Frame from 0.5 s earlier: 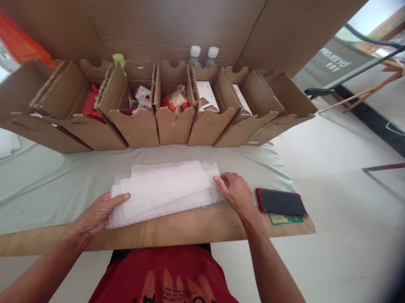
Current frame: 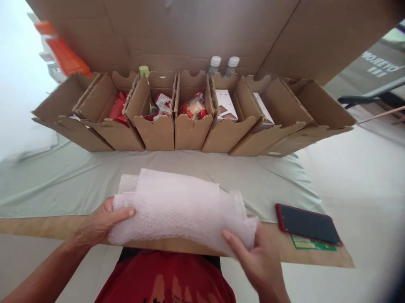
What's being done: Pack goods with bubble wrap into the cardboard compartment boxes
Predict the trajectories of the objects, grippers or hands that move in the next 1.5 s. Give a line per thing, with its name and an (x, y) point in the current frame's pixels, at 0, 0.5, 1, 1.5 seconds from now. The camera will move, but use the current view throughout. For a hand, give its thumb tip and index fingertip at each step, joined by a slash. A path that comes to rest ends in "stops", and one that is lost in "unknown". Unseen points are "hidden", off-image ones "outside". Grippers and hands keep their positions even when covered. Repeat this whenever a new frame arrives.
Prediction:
stack of bubble wrap sheets: (182, 210) (166, 211) (167, 208) (179, 206)
left hand: (137, 209)/(137, 205) (129, 209)/(127, 204) (129, 204)/(131, 202) (109, 177)/(130, 189)
right hand: (224, 226)/(230, 220) (211, 221)/(213, 210) (196, 241)/(195, 221) (154, 225)/(142, 202)

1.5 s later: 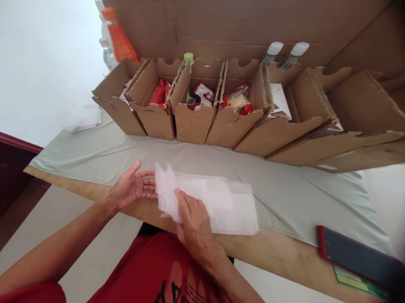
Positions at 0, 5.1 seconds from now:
left hand: (146, 160)/(161, 175) (240, 211)/(249, 184)

